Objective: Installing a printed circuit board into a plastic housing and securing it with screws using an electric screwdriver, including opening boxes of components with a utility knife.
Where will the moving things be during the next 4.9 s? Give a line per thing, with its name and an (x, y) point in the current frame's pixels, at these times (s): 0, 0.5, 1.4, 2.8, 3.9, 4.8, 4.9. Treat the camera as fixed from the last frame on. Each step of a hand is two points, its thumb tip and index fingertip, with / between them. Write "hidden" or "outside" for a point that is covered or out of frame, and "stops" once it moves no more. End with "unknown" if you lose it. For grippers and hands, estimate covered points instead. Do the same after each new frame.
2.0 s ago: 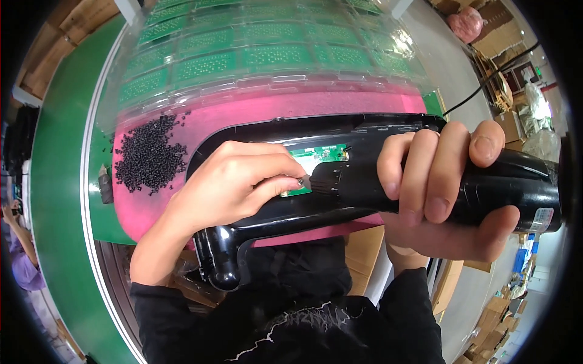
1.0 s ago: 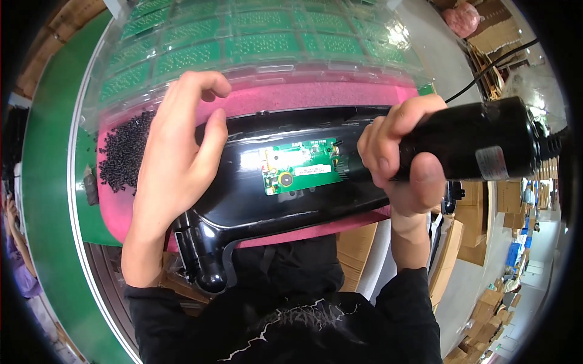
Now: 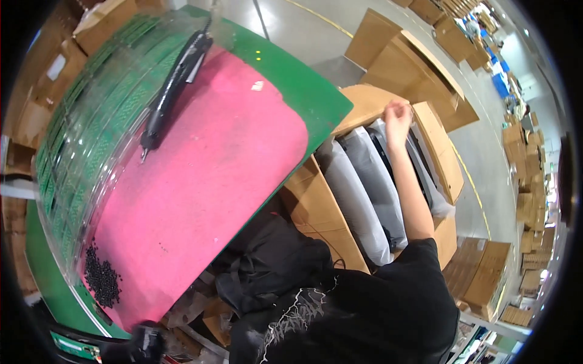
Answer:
black plastic housing with circuit board: (96, 348) outside stops
black plastic housing: hidden (352, 207) (258, 176) (185, 216) stops
green circuit board: hidden hidden hidden (90, 210) (178, 224) stops
left hand: outside outside/(87, 363) (140, 227)/(117, 190) (105, 236)/(69, 221) (175, 262)/(150, 228) (175, 257)/(152, 230) (176, 255)/(152, 231)
right hand: (384, 107)/(387, 103) (359, 184)/(361, 193) (300, 207)/(297, 203) (112, 171)/(74, 158) (223, 211)/(187, 181) (221, 202)/(185, 176) (223, 201)/(187, 173)

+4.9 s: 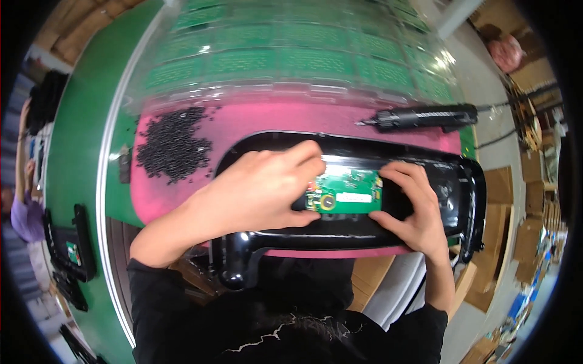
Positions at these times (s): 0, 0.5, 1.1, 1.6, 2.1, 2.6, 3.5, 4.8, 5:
black electric screwdriver: (424, 117) (424, 117) (441, 96) (435, 180) (443, 185) (446, 186) (451, 134) (422, 210) (412, 169)
green circuit board: (344, 191) (332, 178) stops
small black screws: hidden hidden (192, 105) (323, 162) (315, 158) (316, 159) hidden (318, 167) (318, 167)
left hand: (305, 210)/(316, 174) (189, 104)/(181, 101) (186, 102)/(191, 98) (316, 159)/(324, 149) (309, 159)/(318, 153) (311, 155)/(311, 146) (310, 203)/(308, 188) (310, 177)/(312, 164) (302, 150)/(299, 145)
right hand: (379, 214)/(387, 173) (465, 135)/(473, 107) (473, 84)/(454, 65) (549, 209)/(514, 140) (546, 264)/(529, 179) (530, 292)/(513, 185) (476, 138)/(429, 108) (500, 324)/(496, 202) (502, 243)/(432, 134)

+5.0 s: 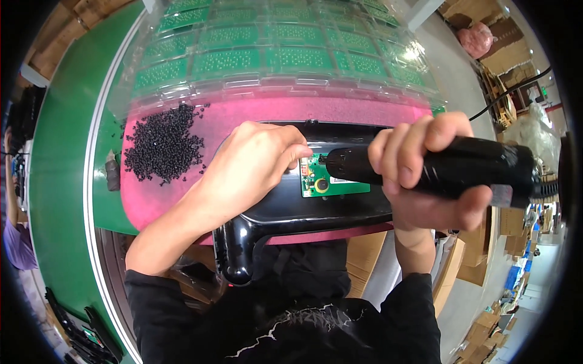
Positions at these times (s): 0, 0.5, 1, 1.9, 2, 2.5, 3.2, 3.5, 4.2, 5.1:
black electric screwdriver: (433, 167) (438, 183) (448, 191) (426, 161) (418, 153) (388, 116) (445, 212) (448, 219) (458, 183) (448, 191)
small black screws: (321, 168) (324, 170) (322, 172) hidden hidden hidden (325, 197) (324, 202) hidden hidden
left hand: (302, 152)/(298, 147) (317, 181)/(310, 176) (316, 176)/(315, 170) (303, 156)/(306, 141) (303, 151)/(305, 139) (299, 153)/(287, 148) (318, 201)/(317, 186) (321, 204)/(319, 186) (305, 201)/(310, 189) (297, 213)/(307, 205)
right hand: (504, 217)/(440, 135) (533, 225)/(499, 164) (531, 245)/(507, 176) (504, 185)/(421, 119) (489, 168)/(405, 116) (401, 141)/(347, 98) (518, 273)/(500, 199) (513, 281)/(500, 209) (505, 205)/(459, 156) (503, 236)/(475, 175)

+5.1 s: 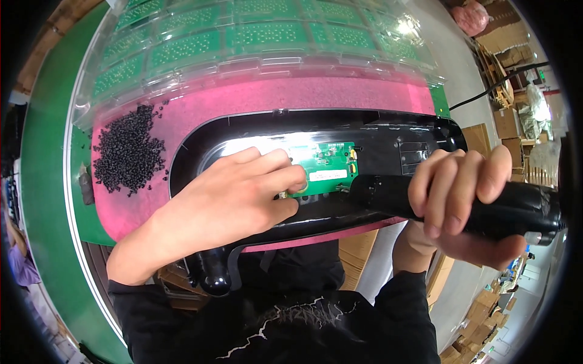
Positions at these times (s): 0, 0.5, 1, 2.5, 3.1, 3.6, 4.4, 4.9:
black electric screwdriver: (455, 202) (454, 232) (454, 235) (465, 178) (461, 201) (460, 219) (428, 200) (403, 173)
small black screws: hidden hidden (309, 198) hidden (302, 184) (308, 184) hidden hidden
left hand: (274, 215)/(284, 206) (287, 193)/(274, 195) (293, 208)/(300, 192) (275, 168)/(270, 167) (292, 191)/(295, 178) (292, 187)/(297, 175) (249, 136)/(238, 102) (253, 127)/(247, 104)
right hand: (515, 268)/(491, 185) (516, 302)/(523, 241) (514, 317)/(525, 255) (525, 210)/(470, 144) (539, 257)/(509, 183) unknown

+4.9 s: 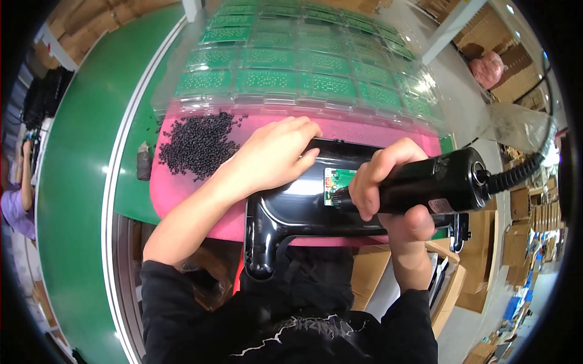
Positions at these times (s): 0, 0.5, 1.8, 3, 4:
black electric screwdriver: (414, 187) (420, 138) stops
black plastic housing: (351, 191) (356, 207) (73, 221) stops
black plastic housing: hidden hidden (395, 282) (362, 232) (352, 210)
green circuit board: (344, 186) (359, 207) hidden (71, 226) (71, 226)
green circuit board: hidden hidden hidden (421, 67) (403, 52)
left hand: (314, 151)/(311, 134) (308, 162)/(300, 154) (56, 179)/(57, 167) (318, 193)/(317, 184) (310, 165)/(304, 159)
right hand: (405, 205)/(382, 156) (485, 204)/(483, 183) (403, 278)/(403, 281) (385, 170)/(386, 160) (418, 73)/(414, 61)

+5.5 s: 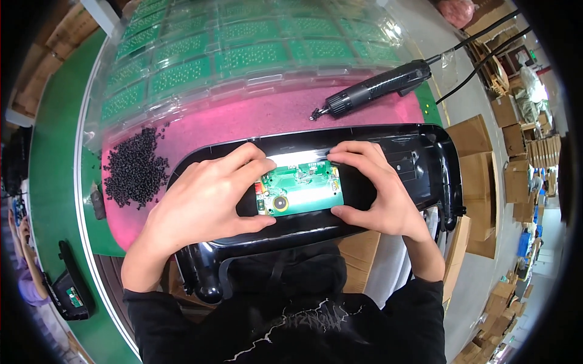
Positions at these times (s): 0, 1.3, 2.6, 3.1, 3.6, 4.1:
black electric screwdriver: (378, 88) (385, 85) (427, 254) (422, 275) (386, 272) (409, 239)
green circuit board: (299, 187) (301, 186) (291, 173) stops
left hand: (261, 221)/(268, 171) (284, 219)/(272, 161) (252, 166)/(264, 165) (273, 198)/(273, 185) stops
right hand: (340, 212)/(335, 159) (415, 76)/(415, 62) (524, 303)/(495, 201) (492, 348)/(528, 262) outside/(495, 274) (486, 344)/(507, 224)

